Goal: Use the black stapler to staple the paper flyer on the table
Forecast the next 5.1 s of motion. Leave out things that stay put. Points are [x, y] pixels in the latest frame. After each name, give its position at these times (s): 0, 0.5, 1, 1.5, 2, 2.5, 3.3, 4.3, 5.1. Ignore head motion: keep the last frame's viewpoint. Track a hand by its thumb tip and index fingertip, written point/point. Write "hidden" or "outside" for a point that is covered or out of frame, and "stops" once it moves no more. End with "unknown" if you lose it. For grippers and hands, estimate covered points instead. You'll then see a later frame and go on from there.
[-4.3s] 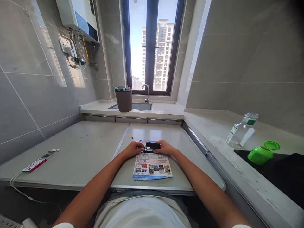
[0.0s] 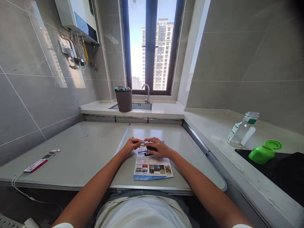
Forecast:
small strip of staples: [143, 141] [143, 142] [144, 141] [168, 135] [165, 137] [162, 139] [173, 139] stops
left hand: [143, 142]/[143, 144] [143, 142]/[143, 143] [141, 140]/[142, 140] [136, 141]/[135, 135] [138, 143]/[138, 140] [133, 142]/[136, 142] [142, 142]/[144, 142] [143, 144]/[146, 143] [144, 144]/[146, 144]
right hand: [148, 152]/[143, 146] [149, 152]/[143, 146] [149, 149]/[144, 143] [168, 138]/[166, 136] [170, 141]/[170, 139] [162, 138]/[161, 139] [152, 153]/[148, 146] stops

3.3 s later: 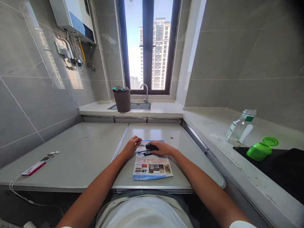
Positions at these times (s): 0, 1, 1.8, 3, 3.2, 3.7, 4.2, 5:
black stapler: [152, 149] [151, 149] [152, 149] [152, 147] [152, 147] [152, 146] [158, 144] [151, 150]
left hand: [141, 142]/[143, 142] [142, 143]/[145, 143] [143, 144]/[145, 144] [145, 149]/[146, 148] [145, 149]/[145, 148] [145, 148]/[146, 148] [145, 147]/[146, 148] [148, 153]/[145, 149]
right hand: [151, 153]/[147, 146] [152, 153]/[148, 146] [152, 153]/[148, 147] [151, 150]/[150, 145] [151, 150]/[150, 145] [151, 150]/[150, 145] [156, 148]/[155, 143] [149, 154]/[148, 149]

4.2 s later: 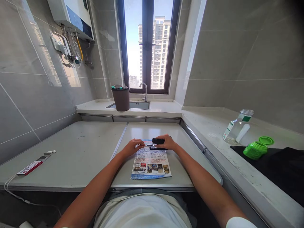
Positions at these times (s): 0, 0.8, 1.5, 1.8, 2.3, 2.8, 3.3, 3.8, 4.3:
black stapler: [158, 143] [150, 149] [167, 139] [164, 144] [161, 151] [158, 144] [161, 150] stops
printed paper flyer: [150, 160] [150, 160] [147, 153] [144, 153] [138, 152] [141, 156] stops
left hand: [144, 146]/[145, 147] [147, 152]/[145, 148] [141, 148]/[142, 144] [143, 149]/[143, 144] [141, 147]/[140, 141] [145, 151]/[146, 144] [144, 148]/[145, 145] [148, 159]/[154, 155] [150, 163]/[156, 156]
right hand: [155, 147]/[155, 142] [148, 153]/[147, 148] [165, 141]/[165, 138] [160, 146]/[162, 144] [161, 156]/[157, 150] [156, 147]/[154, 143] [160, 155]/[161, 152] [155, 152]/[157, 150] [151, 142]/[155, 148]

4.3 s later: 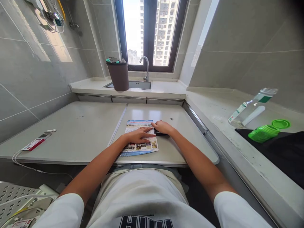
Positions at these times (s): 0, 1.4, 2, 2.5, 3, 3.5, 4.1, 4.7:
black stapler: [160, 132] [162, 129] [148, 122] [151, 128] [171, 131] stops
printed paper flyer: [140, 138] [139, 138] [138, 139] [147, 138] [169, 140] stops
left hand: [149, 143]/[156, 137] [149, 142]/[155, 134] [149, 137]/[149, 138] [138, 119]/[134, 127] [144, 129]/[137, 134] stops
right hand: [151, 123]/[155, 129] [165, 133]/[164, 129] [147, 125]/[151, 123] [153, 134]/[151, 130] [176, 139]/[169, 132] [173, 113]/[177, 119] [178, 119]/[178, 121] [167, 124]/[166, 117]

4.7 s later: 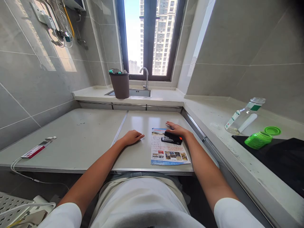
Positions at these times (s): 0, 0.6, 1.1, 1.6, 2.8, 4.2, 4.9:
black stapler: [172, 138] [172, 138] [172, 138] [158, 137] [140, 137] [152, 135] [151, 134]
printed paper flyer: [170, 147] [170, 147] [170, 147] [152, 146] [133, 147] [133, 147] [155, 149]
left hand: [144, 136]/[137, 141] [144, 136]/[138, 142] [144, 136]/[138, 142] [128, 120]/[128, 127] [123, 120]/[124, 125] [138, 130]/[135, 134] [145, 141]/[146, 137]
right hand: [167, 131]/[165, 124] [164, 131]/[162, 126] [164, 131]/[162, 126] [150, 129]/[149, 125] [179, 126]/[180, 128] [155, 143]/[156, 139] [154, 139]/[156, 136]

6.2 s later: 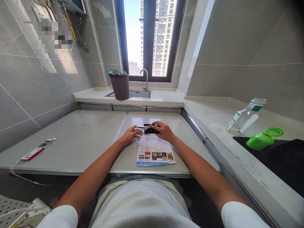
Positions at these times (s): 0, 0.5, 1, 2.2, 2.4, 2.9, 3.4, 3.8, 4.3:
black stapler: [151, 129] [150, 127] [153, 137] stops
small strip of staples: [137, 126] [139, 128] [141, 129] [144, 127] [162, 120] [165, 122] [169, 123] [166, 123] [164, 123]
left hand: [142, 130]/[142, 128] [139, 131]/[141, 130] [139, 130]/[137, 126] [140, 128]/[139, 126] [139, 131]/[139, 130] [139, 133]/[140, 128] [135, 131]/[137, 132] [132, 131]/[136, 129] [132, 131]/[135, 131]
right hand: [156, 131]/[149, 127] [155, 129]/[149, 125] [155, 142]/[155, 137] [149, 130]/[145, 127] [162, 123]/[160, 120] [172, 127]/[170, 124] [169, 125]/[168, 123] [166, 124]/[164, 124] [164, 124]/[162, 123]

